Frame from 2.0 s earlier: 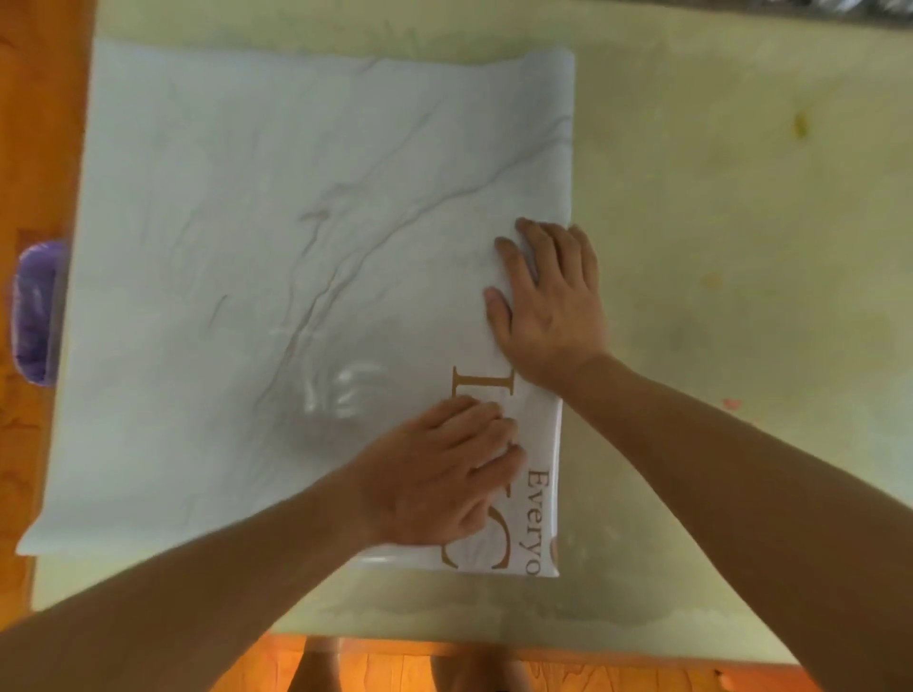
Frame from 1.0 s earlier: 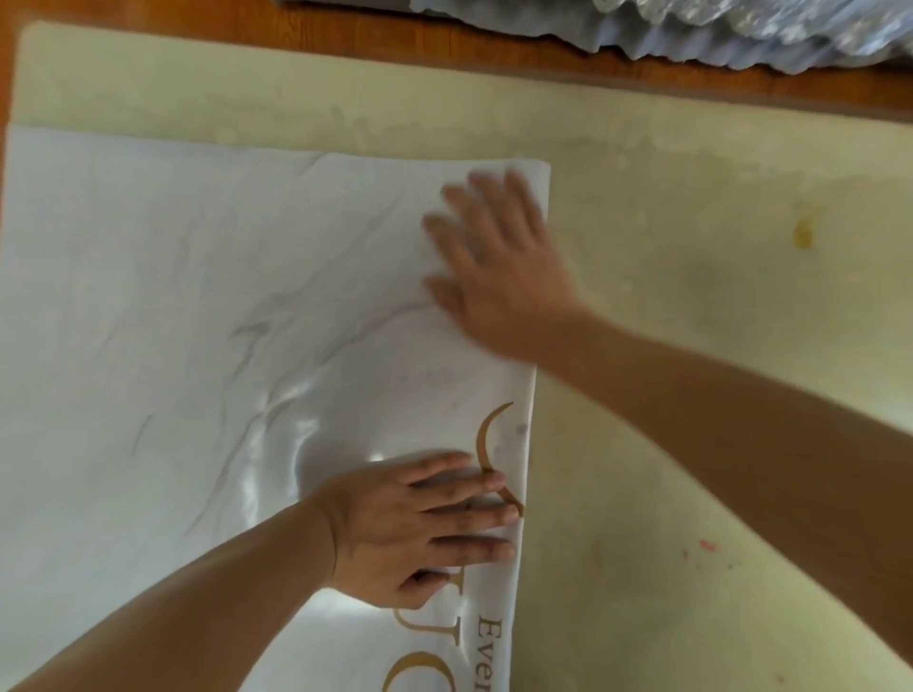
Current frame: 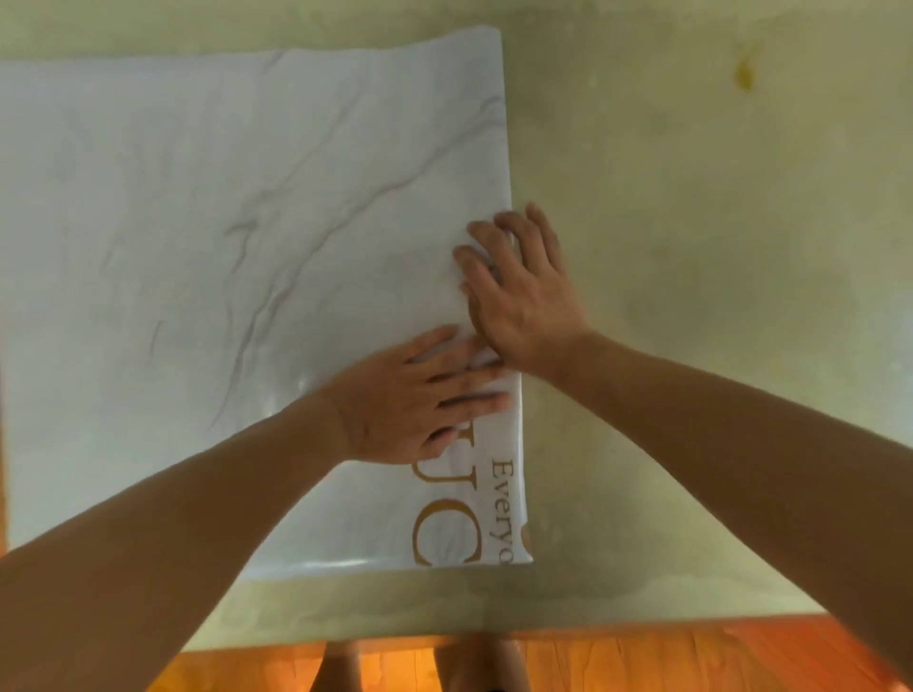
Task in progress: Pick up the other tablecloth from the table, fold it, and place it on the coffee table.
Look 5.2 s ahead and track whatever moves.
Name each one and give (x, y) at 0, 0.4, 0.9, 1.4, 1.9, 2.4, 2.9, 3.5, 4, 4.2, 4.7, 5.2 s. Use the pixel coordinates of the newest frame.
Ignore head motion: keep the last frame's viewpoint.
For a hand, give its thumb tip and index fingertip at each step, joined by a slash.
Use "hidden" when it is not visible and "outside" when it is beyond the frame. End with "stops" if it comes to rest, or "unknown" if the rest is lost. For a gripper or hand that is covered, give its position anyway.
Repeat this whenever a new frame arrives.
white marble-patterned tablecloth with gold lettering: (260, 307) (253, 324) (261, 333) (248, 340) (249, 344) (244, 344) (241, 351) (229, 346) (237, 353) (229, 364) (222, 356) (238, 346)
left hand: (458, 416)/(499, 374) (403, 514)/(400, 448) (242, 530)/(253, 471) (59, 577)/outside (63, 576)/(6, 589) (30, 572)/(44, 595) (21, 567)/(21, 556) (0, 590)/outside (34, 508)/(42, 487) (4, 561)/outside (3, 496)/(17, 490) outside/(8, 490)
right hand: (482, 272)/(479, 248) (465, 346)/(460, 310) (422, 506)/(441, 450) (422, 505)/(440, 453) (423, 507)/(443, 451) (416, 513)/(439, 453) (381, 575)/(400, 493) (385, 574)/(397, 498) (374, 574)/(395, 496) (383, 568)/(394, 496) (377, 581)/(371, 513) (393, 586)/(365, 512)

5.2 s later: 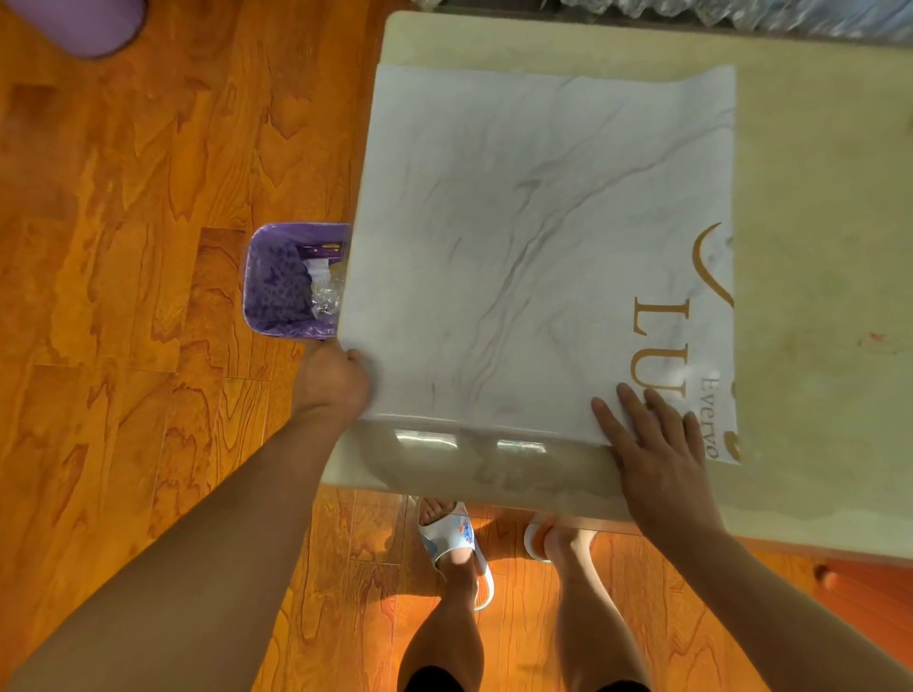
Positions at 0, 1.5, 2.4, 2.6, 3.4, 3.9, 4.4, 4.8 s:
white marble-patterned tablecloth with gold lettering: (545, 257) (546, 258) (541, 262) (540, 261) (542, 259) (529, 254) stops
left hand: (345, 353)/(335, 349) (354, 360)/(350, 334) (351, 350)/(344, 321) (346, 354)/(347, 323) (352, 355)/(347, 311) (464, 381)/(463, 337) stops
right hand: (612, 475)/(607, 401) (622, 471)/(612, 405) (615, 480)/(608, 407) (618, 482)/(608, 406) (610, 482)/(606, 406) (607, 476)/(609, 405) (476, 380)/(491, 344) (689, 399)/(709, 354)

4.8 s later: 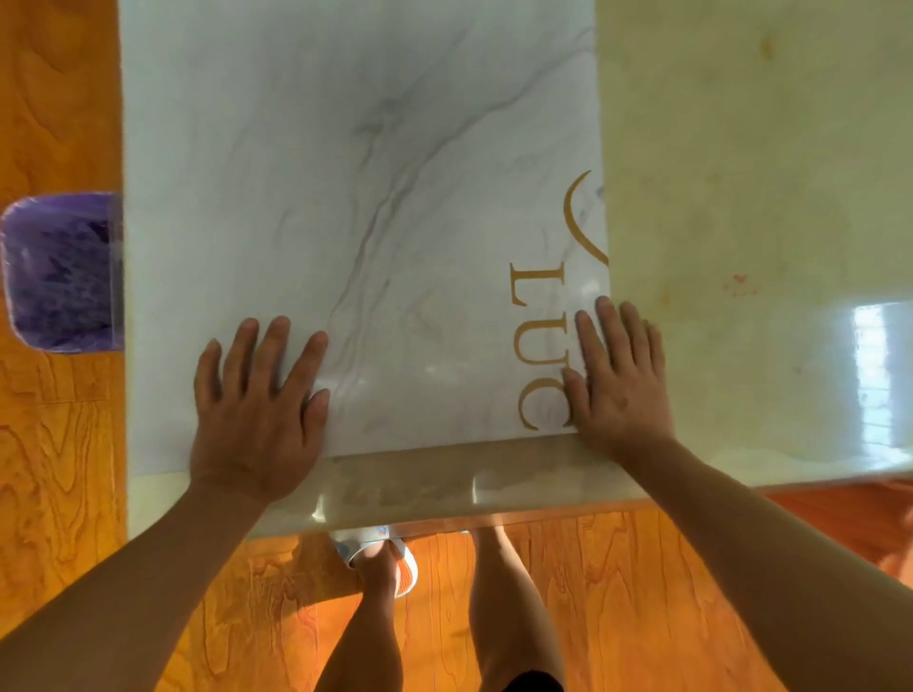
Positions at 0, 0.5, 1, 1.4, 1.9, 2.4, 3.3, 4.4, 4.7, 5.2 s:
white marble-patterned tablecloth with gold lettering: (367, 217) (367, 220) (375, 208) (381, 219) (376, 219) (397, 213) (442, 253) (499, 345) (536, 296) (522, 199)
left hand: (316, 387)/(302, 331) (522, 383)/(521, 332) (518, 395)/(522, 334) (520, 388)/(523, 331) (524, 386)/(522, 334) (279, 391)/(307, 380) (74, 460)/(38, 482) (275, 553)/(293, 506) (195, 352)/(196, 321) (307, 209)/(270, 214)
right hand: (573, 369)/(590, 316) (572, 347)/(583, 319) (558, 23)/(568, 14) outside (583, 411)/(602, 404) (611, 404)/(603, 393) (815, 411)/(839, 402) (681, 424)/(663, 344) (698, 377)/(678, 327) (687, 277)/(683, 291)

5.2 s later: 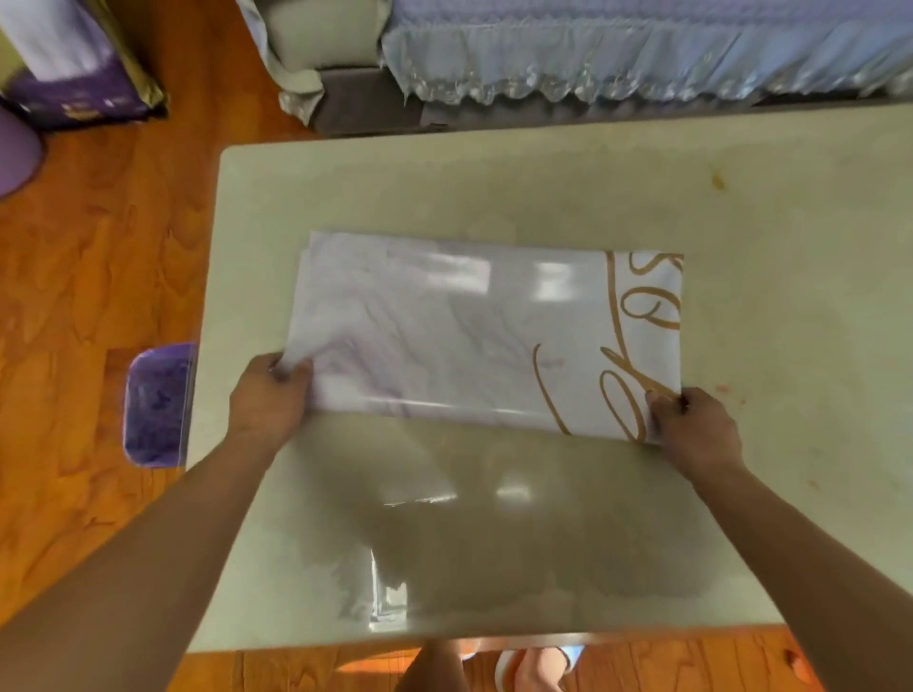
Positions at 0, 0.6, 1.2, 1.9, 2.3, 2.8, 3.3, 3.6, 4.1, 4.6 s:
white marble-patterned tablecloth with gold lettering: (488, 337) (466, 369) (457, 377) (412, 383) (410, 387) (405, 388) (402, 392) (429, 357) (451, 376) (460, 376)
left hand: (314, 363)/(292, 365) (296, 449)/(282, 461) (282, 450)/(286, 465) (269, 470)/(273, 478) (276, 467)/(287, 476) (272, 466)/(280, 488) (270, 464)/(280, 483) (371, 428)/(364, 389) (377, 427)/(367, 389) (452, 353)/(455, 309)
right hand: (657, 392)/(661, 404) (657, 395)/(662, 405) (409, 315)/(412, 283) (317, 298)/(331, 296) (304, 315)/(320, 304) (297, 298)/(306, 299) (300, 305)/(288, 306) (302, 305)/(296, 306) (574, 362)/(606, 331) (574, 362)/(606, 324)

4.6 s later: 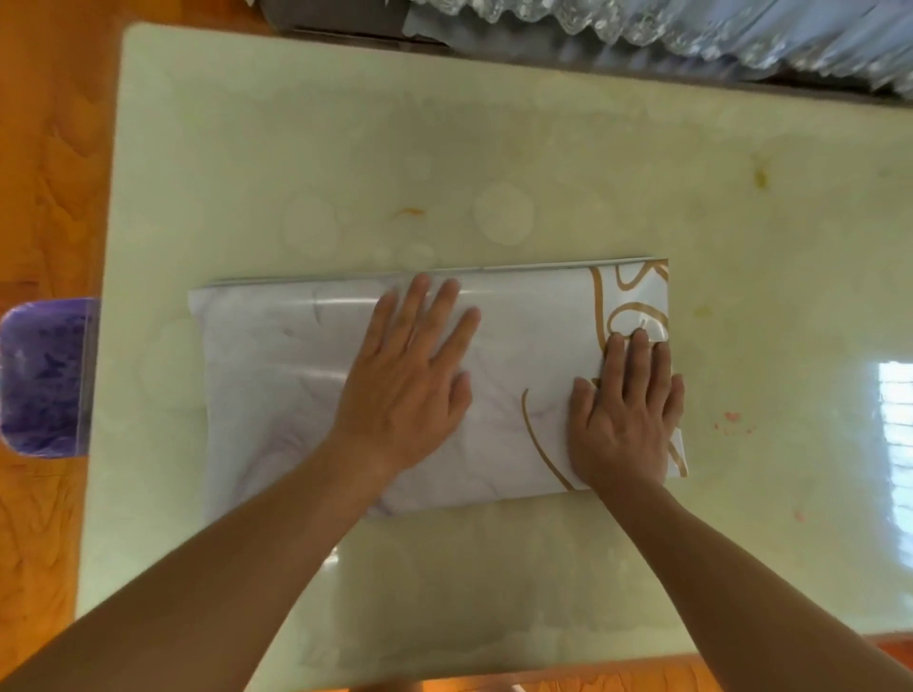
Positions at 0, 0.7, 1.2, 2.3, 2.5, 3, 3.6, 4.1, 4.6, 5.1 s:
white marble-patterned tablecloth with gold lettering: (456, 388) (449, 393) (439, 394) (452, 380) (463, 383) (460, 383) (461, 381) (459, 385) (457, 387) (553, 453)
left hand: (453, 366)/(459, 309) (456, 343)/(459, 290) (454, 268)/(444, 273) (519, 352)/(497, 293) (561, 406)/(538, 352) (553, 406)/(531, 355) (248, 471)/(231, 412) (385, 495)/(388, 508) (491, 477)/(487, 479) (501, 541)/(469, 496)
right hand: (589, 381)/(627, 338) (662, 251)/(656, 270) (619, 252)/(646, 218) (623, 330)/(654, 277) (623, 332)/(655, 278) (571, 405)/(581, 365) (568, 406)/(585, 364) (566, 408)/(583, 365) (627, 378)/(675, 358) (734, 587)/(715, 556)

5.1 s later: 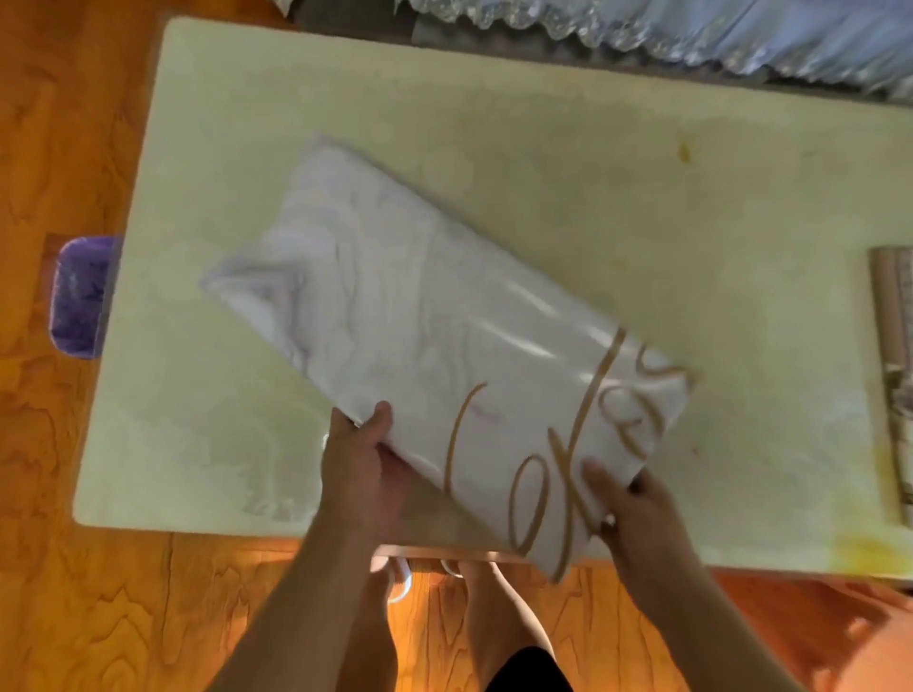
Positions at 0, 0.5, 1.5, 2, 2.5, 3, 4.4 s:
white marble-patterned tablecloth with gold lettering: (449, 350) (398, 384) (396, 381) (392, 385) (381, 285) (367, 285) (358, 272)
left hand: (397, 410)/(380, 378) (335, 401)/(325, 388) (334, 482)/(358, 439) (327, 457)/(348, 423) (280, 323)/(291, 355) (291, 325)/(283, 357) (270, 202)/(272, 195)
right hand: (589, 469)/(586, 453) (460, 422)/(437, 373) (509, 424)/(479, 387) (507, 443)/(477, 383) (460, 313)/(482, 328) (442, 261)/(464, 260) (401, 165)/(400, 164)

